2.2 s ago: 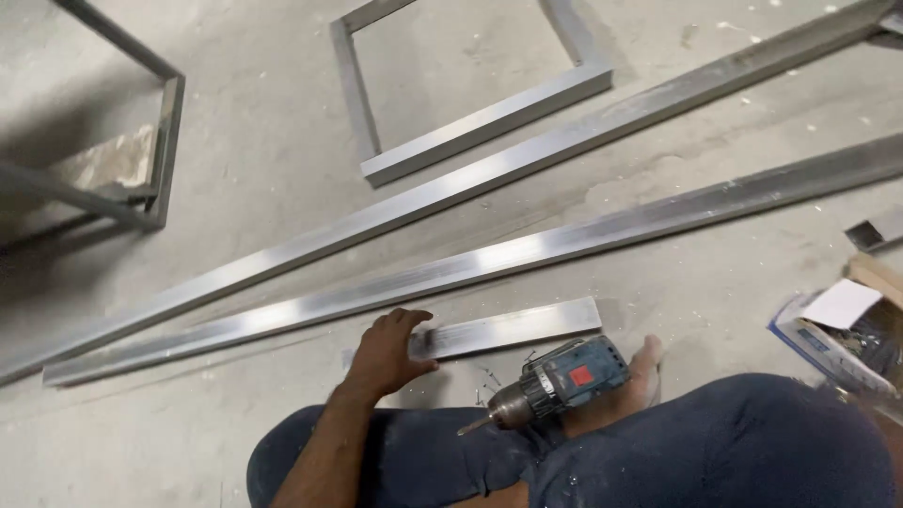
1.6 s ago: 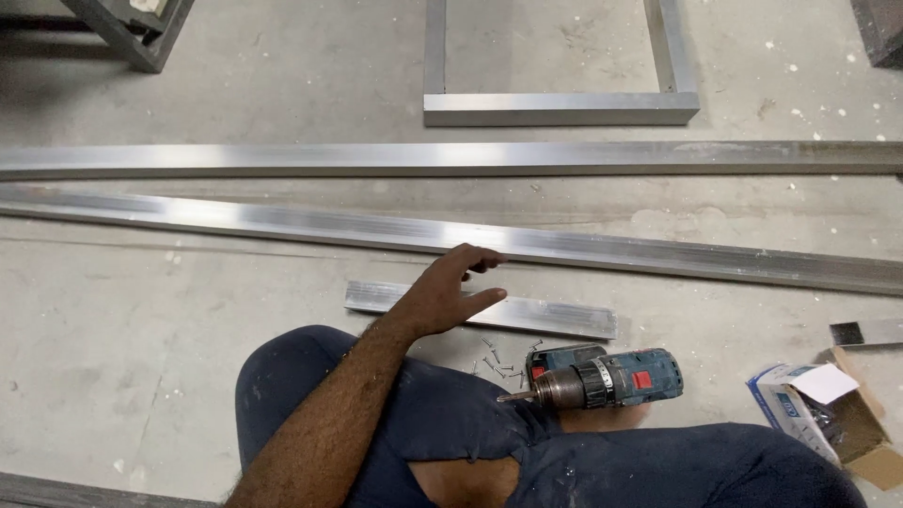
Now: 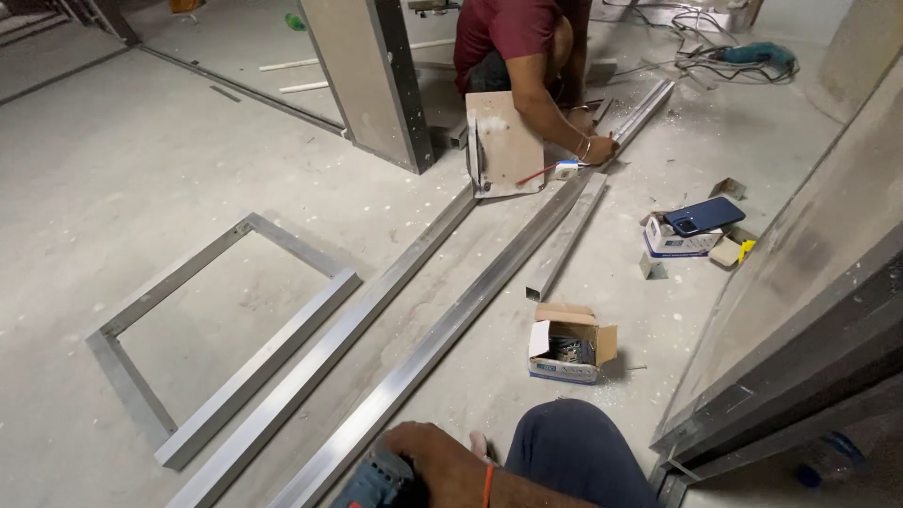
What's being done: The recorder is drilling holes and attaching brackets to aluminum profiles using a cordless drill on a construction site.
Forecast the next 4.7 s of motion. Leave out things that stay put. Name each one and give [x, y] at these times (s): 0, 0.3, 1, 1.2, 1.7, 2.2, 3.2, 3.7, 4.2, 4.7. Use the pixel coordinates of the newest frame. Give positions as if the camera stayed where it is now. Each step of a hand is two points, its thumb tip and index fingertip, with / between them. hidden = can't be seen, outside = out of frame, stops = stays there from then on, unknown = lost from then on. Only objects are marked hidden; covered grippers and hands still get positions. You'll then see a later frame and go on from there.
blue cordless drill: [378, 484] [419, 346] [457, 346] [490, 318] [392, 394] [373, 398] [396, 376] [392, 384] [397, 386] [383, 454]
short aluminum profile: hidden hidden [380, 492] [413, 441] [411, 439] [404, 450] [404, 446] stops
right hand: [408, 502]/[378, 472] [404, 361]/[405, 354] [450, 341]/[442, 337] [468, 319]/[465, 303] [375, 416]/[376, 400] [364, 425]/[365, 416] [379, 401]/[378, 386] [375, 407]/[376, 392] [380, 414]/[383, 394] [384, 484]/[375, 451]

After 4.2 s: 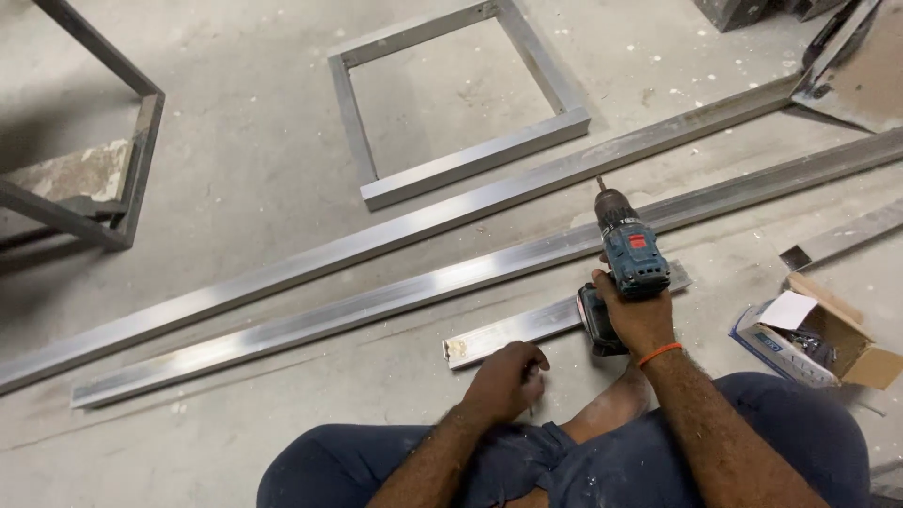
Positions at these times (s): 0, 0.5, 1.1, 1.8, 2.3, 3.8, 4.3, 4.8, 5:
blue cordless drill: [628, 261] [575, 311] [560, 335] [563, 329] [541, 353] [552, 343] [551, 316] [567, 306] [566, 302]
small silver screw: hidden [461, 292] [459, 281] [446, 276] [439, 284] [441, 283] [438, 270] [463, 246] [466, 245]
left hand: [534, 381]/[537, 367] [464, 294]/[465, 287] [453, 279]/[446, 272] [429, 271]/[429, 268] [431, 272]/[430, 270] [434, 275]/[433, 266] [417, 276]/[420, 269] [450, 378]/[436, 339] [447, 373]/[434, 342]
right hand: [597, 276]/[606, 260] [564, 335]/[569, 303] [544, 335]/[548, 307] [585, 361]/[588, 338] [592, 364]/[595, 344] [608, 353]/[611, 339] [573, 291]/[576, 278] [533, 323]/[535, 312] [532, 319]/[533, 310]

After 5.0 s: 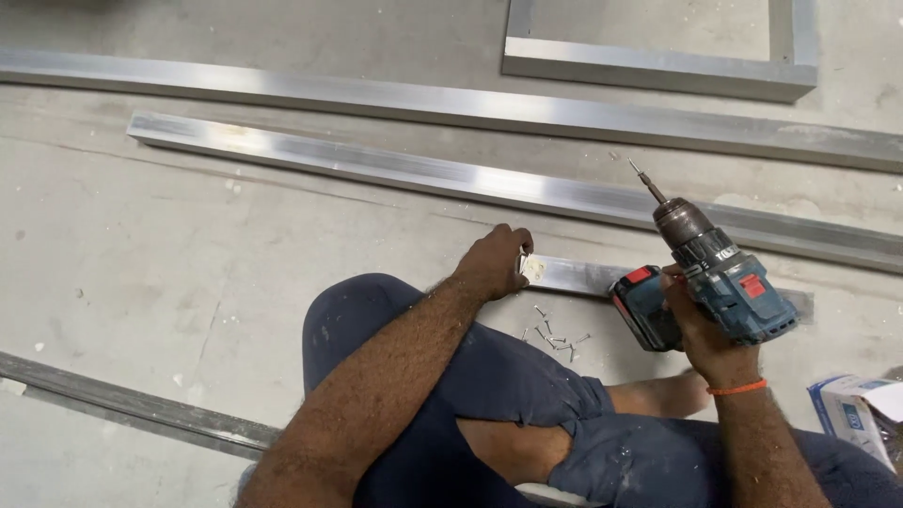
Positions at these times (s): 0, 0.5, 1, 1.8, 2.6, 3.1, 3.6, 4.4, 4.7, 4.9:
blue cordless drill: [717, 285] [717, 283] [720, 292] [722, 290] [721, 287] [719, 289] [719, 290] [708, 286] [691, 274] [689, 278]
short aluminum profile: [656, 286] [649, 289] [609, 286] [606, 282] [604, 282] [604, 283] [602, 282] [642, 286] [661, 284] [666, 285]

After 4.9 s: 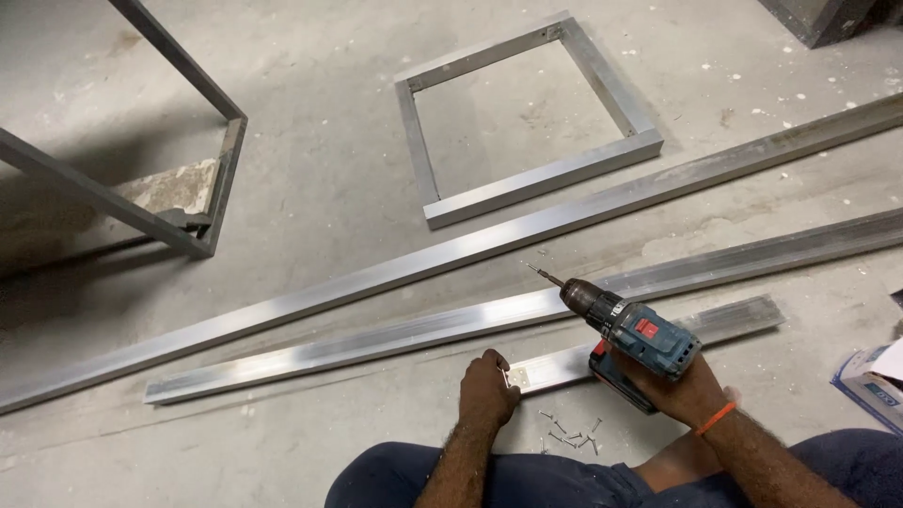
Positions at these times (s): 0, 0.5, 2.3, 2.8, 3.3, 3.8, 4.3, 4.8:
blue cordless drill: [635, 336] [632, 333] hidden hidden [584, 322] [616, 335] [604, 333] [633, 338]
short aluminum profile: [635, 344] [637, 347] [531, 376] [537, 376] [553, 374] [618, 353] [647, 349] [627, 350]

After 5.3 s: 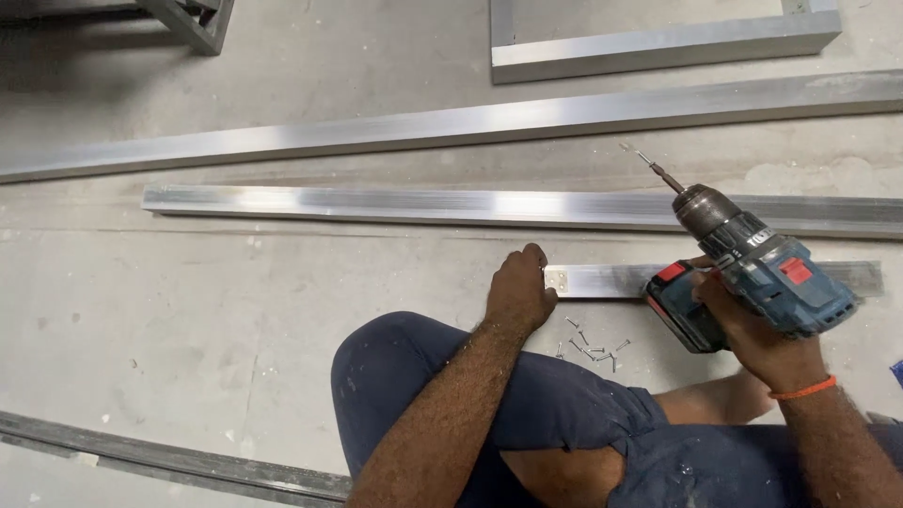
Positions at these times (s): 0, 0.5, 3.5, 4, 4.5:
blue cordless drill: [762, 275] [759, 275] [699, 271] [741, 304] [657, 322]
short aluminum profile: [698, 281] [637, 279] hidden [677, 285] [680, 283]
small silver screw: [642, 157] [654, 161] hidden [587, 219] [557, 278]
right hand: [699, 287]/[699, 272] [702, 286]/[707, 271] [674, 304]/[676, 272] [700, 328]/[708, 305] [663, 342]/[669, 312]

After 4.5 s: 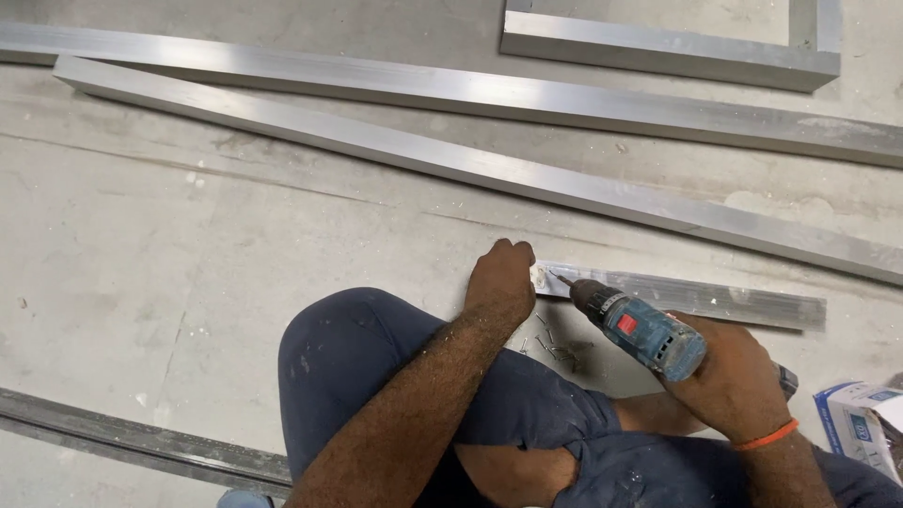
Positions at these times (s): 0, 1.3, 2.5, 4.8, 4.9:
blue cordless drill: [646, 333] [636, 314] [604, 259] [580, 258] [577, 264]
short aluminum profile: [674, 296] [672, 294] [668, 299] [564, 281] [563, 283]
right hand: [650, 354]/[658, 324] [633, 344]/[660, 339] [603, 299]/[634, 298] [601, 298]/[611, 278] [600, 303]/[614, 283]

